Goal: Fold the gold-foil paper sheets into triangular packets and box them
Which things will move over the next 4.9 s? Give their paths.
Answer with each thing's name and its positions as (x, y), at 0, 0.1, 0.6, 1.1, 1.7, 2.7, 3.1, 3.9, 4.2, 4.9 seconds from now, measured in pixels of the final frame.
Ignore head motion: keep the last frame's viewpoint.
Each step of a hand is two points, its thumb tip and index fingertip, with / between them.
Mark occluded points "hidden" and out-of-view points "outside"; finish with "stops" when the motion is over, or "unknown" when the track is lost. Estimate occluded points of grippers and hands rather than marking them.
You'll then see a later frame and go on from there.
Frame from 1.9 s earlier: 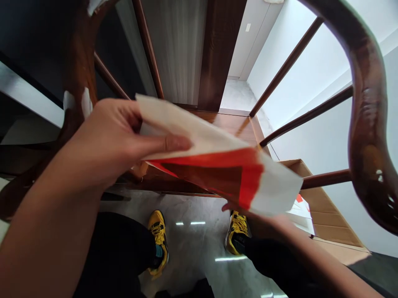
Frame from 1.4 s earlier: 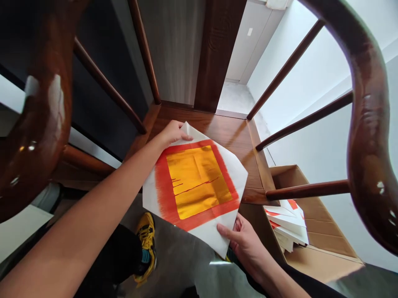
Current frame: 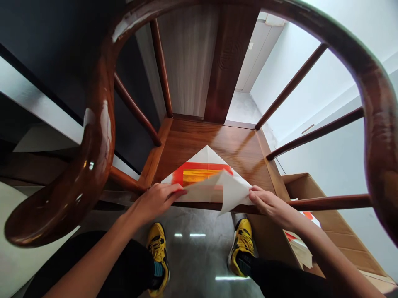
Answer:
white paper sheet with red and gold-foil square: (205, 178) (209, 177) (205, 173) (203, 173) (202, 174) (206, 175) (211, 175) (223, 182) (223, 178) (203, 168)
left hand: (182, 191)/(185, 193) (185, 179)/(183, 185) (184, 168)/(180, 177) (184, 167)/(180, 177) (185, 165)/(182, 177) (202, 183)/(199, 165) (185, 179)/(181, 162) (212, 210)/(206, 182) (182, 226)/(213, 205) (206, 208)/(218, 201)
right hand: (246, 194)/(242, 205) (241, 181)/(243, 195) (232, 172)/(239, 179) (220, 170)/(220, 160) (212, 175)/(217, 160) (215, 177)/(223, 162) (249, 186)/(257, 169) (241, 168)/(248, 158) (193, 167)/(199, 152) (225, 213)/(216, 197)

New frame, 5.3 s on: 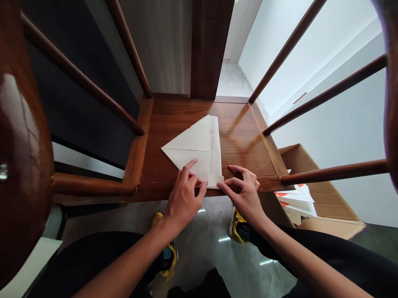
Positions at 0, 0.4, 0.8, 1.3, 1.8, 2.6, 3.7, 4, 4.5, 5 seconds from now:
white paper sheet with red and gold-foil square: (200, 152) (199, 152) (199, 153) (196, 154) (222, 160) (220, 155) (217, 157) (217, 155) (217, 157) (228, 156)
left hand: (205, 182)/(202, 188) (206, 184)/(200, 190) (206, 184)/(201, 189) (199, 190)/(197, 183) (200, 192)/(202, 170) (217, 205)/(220, 175) (206, 187)/(204, 194) (217, 195)/(213, 179) (208, 208)/(213, 185) (204, 172)/(197, 158)
right hand: (219, 183)/(222, 188) (218, 187)/(223, 192) (218, 187)/(225, 182) (219, 198)/(208, 182) (208, 222)/(203, 195) (236, 197)/(222, 183) (214, 183)/(226, 189) (216, 181)/(222, 181) (232, 190)/(225, 182) (219, 176)/(216, 170)

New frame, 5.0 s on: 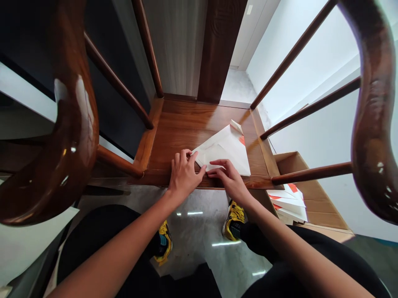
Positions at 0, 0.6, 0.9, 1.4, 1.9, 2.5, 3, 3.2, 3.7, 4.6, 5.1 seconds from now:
white paper sheet with red and gold-foil square: (225, 152) (230, 154) (230, 154) (230, 155) (228, 153) (225, 152) (221, 151) (220, 150) (220, 145) (223, 145) (223, 145)
left hand: (203, 166)/(198, 153) (200, 160)/(198, 148) (200, 159)/(197, 145) (195, 156)/(194, 143) (191, 152)/(193, 147) (189, 155)/(197, 146) (190, 166)/(199, 150) (192, 168)/(200, 151) (196, 177)/(201, 162) (195, 174)/(203, 174) (196, 186)/(205, 173)
right hand: (216, 169)/(214, 164) (201, 154)/(204, 159) (200, 151)/(203, 158) (196, 153)/(203, 159) (199, 156)/(203, 162) (202, 154)/(198, 152) (202, 163)/(197, 152) (197, 171)/(192, 153) (205, 167)/(195, 153) (211, 169)/(198, 157) (211, 168)/(199, 156)

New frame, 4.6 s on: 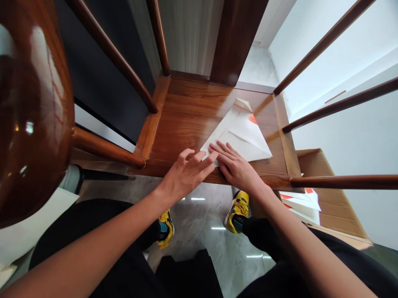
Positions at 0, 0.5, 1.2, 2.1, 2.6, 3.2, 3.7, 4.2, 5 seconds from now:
white paper sheet with red and gold-foil square: (238, 136) (238, 136) (237, 141) (235, 154) (227, 145) (223, 144) (220, 140) (226, 139) (226, 152)
left hand: (202, 167)/(210, 168) (201, 182)/(213, 167) (197, 171)/(205, 155) (207, 186)/(215, 184) (216, 161)/(220, 160) (222, 168)/(216, 159) (216, 170)/(221, 163) (205, 179)/(217, 163) (195, 176)/(205, 157)
right hand: (220, 163)/(206, 148) (220, 162)/(207, 148) (220, 174)/(208, 154) (228, 188)/(212, 181) (237, 164)/(236, 167) (233, 166)/(228, 167) (225, 167)/(224, 162) (231, 180)/(216, 169) (241, 160)/(240, 147)

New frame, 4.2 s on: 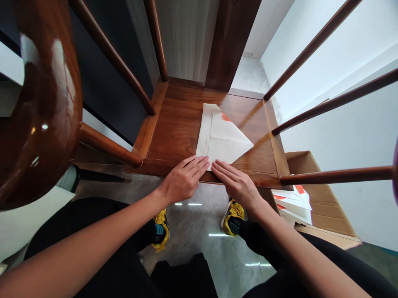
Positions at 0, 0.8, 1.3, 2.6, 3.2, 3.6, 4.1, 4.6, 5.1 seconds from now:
white paper sheet with red and gold-foil square: (220, 139) (220, 152) (204, 154) (209, 142) stops
left hand: (200, 177)/(211, 162) (190, 175)/(199, 156) (217, 190)/(220, 167) (212, 170)/(217, 164) (217, 176)/(219, 165) (214, 176)/(219, 164) (219, 177)/(220, 159) (217, 173)/(221, 159) (218, 175)/(222, 177)
right hand: (225, 178)/(210, 167) (233, 159)/(232, 147) (239, 159)/(230, 140) (229, 177)/(231, 179) (230, 180)/(231, 181) (231, 181)/(231, 183) (224, 180)/(229, 181) (222, 180)/(229, 177) (225, 186)/(229, 178)

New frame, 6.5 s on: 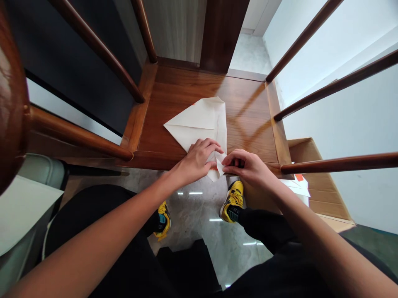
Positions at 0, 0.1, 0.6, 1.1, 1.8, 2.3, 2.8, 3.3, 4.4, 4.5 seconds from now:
left hand: (214, 162)/(223, 155) (214, 161)/(223, 154) (209, 156)/(216, 156) (208, 156)/(216, 156) (213, 153)/(215, 152) (210, 160)/(220, 156) (207, 177)/(220, 160) (206, 173)/(221, 159) (203, 172)/(218, 155) (201, 171)/(217, 155)
right hand: (222, 169)/(224, 165) (221, 169)/(224, 166) (221, 166)/(224, 165) (217, 166)/(220, 161) (220, 161)/(221, 160) (217, 163)/(221, 159) (218, 166)/(223, 163) (223, 170)/(218, 167) (221, 176)/(217, 168) (222, 177)/(213, 173)

